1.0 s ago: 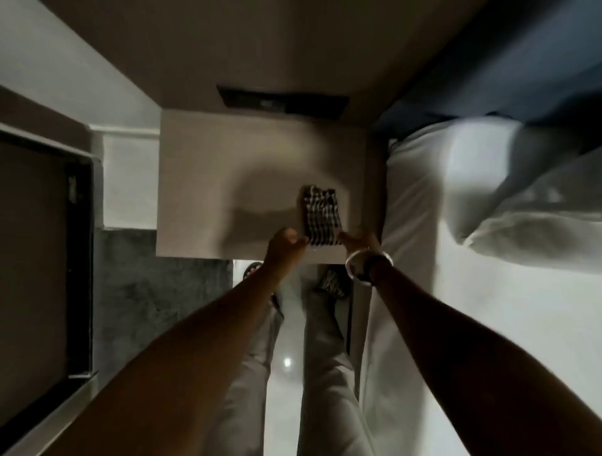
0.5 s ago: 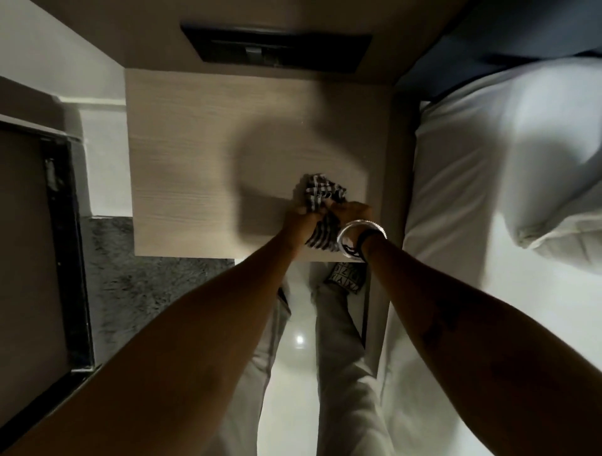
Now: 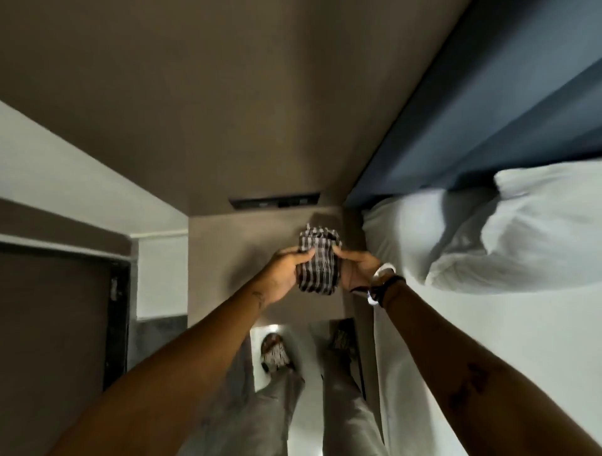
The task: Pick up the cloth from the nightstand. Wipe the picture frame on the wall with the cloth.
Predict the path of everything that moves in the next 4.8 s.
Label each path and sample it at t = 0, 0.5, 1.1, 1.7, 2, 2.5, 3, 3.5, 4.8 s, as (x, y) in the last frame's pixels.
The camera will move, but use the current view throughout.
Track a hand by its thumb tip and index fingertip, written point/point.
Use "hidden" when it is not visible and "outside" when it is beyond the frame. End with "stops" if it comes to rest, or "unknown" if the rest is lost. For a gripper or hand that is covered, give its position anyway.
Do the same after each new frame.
black and white checkered cloth: (318, 260) (555, 251) hidden hidden hidden hidden hidden hidden hidden
left hand: (316, 254)/(322, 251) outside/(508, 266) unknown
right hand: (337, 253)/(320, 253) outside unknown

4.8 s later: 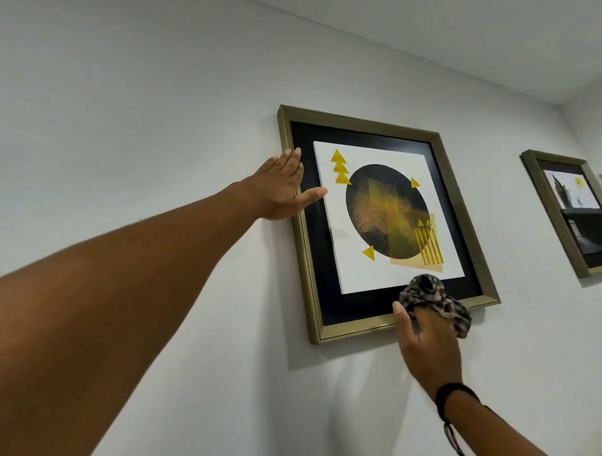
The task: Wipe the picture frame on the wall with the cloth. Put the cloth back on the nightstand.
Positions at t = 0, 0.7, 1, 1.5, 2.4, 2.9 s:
black and white checkered cloth: (434, 301) (315, 329) (314, 214) (307, 163) hidden hidden
left hand: (321, 191)/(300, 161) (189, 395)/(215, 327) (161, 353)/(198, 278) (197, 263)/(212, 208) unknown
right hand: (401, 306)/(401, 321) (268, 360)/(296, 328) (274, 233)/(289, 231) (276, 193)/(285, 177) unknown

